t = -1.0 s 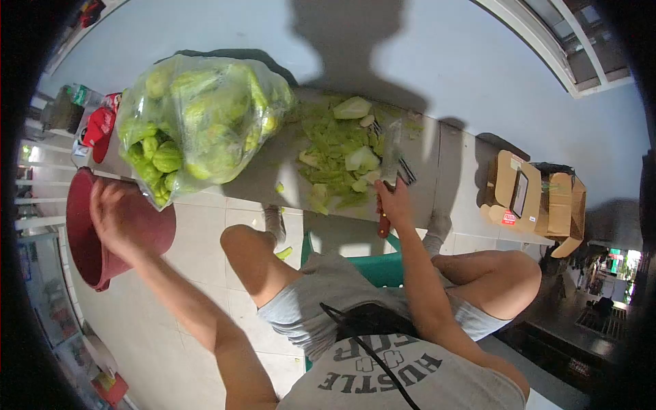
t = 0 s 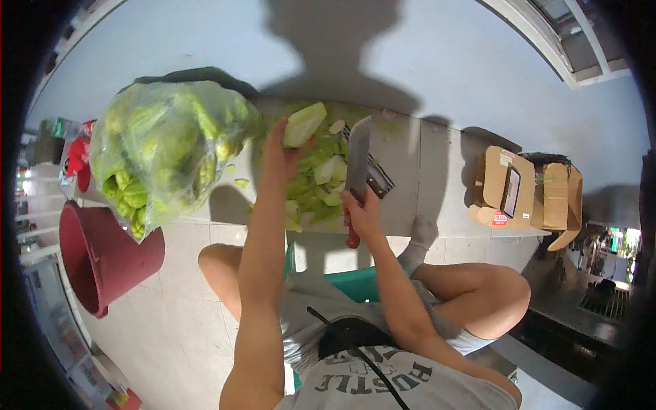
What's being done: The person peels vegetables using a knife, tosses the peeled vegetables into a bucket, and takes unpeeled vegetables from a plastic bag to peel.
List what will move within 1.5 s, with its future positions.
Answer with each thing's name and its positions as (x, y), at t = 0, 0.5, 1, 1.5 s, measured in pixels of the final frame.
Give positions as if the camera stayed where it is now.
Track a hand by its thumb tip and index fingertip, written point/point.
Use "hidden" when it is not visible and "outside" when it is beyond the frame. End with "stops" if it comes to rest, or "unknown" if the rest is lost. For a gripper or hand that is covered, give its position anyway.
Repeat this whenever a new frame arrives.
large knife with reddish-brown handle: (357, 176) (318, 202) (315, 205) (310, 199)
peeled pale green chayote half: (304, 125) (271, 171) (265, 175) (292, 187)
left hand: (285, 121)/(291, 115) (242, 159)/(270, 151) (236, 165)/(263, 156) (264, 173)/(284, 165)
right hand: (345, 192)/(349, 191) (317, 216)/(321, 221) (313, 222)/(323, 228) (303, 215)/(311, 220)

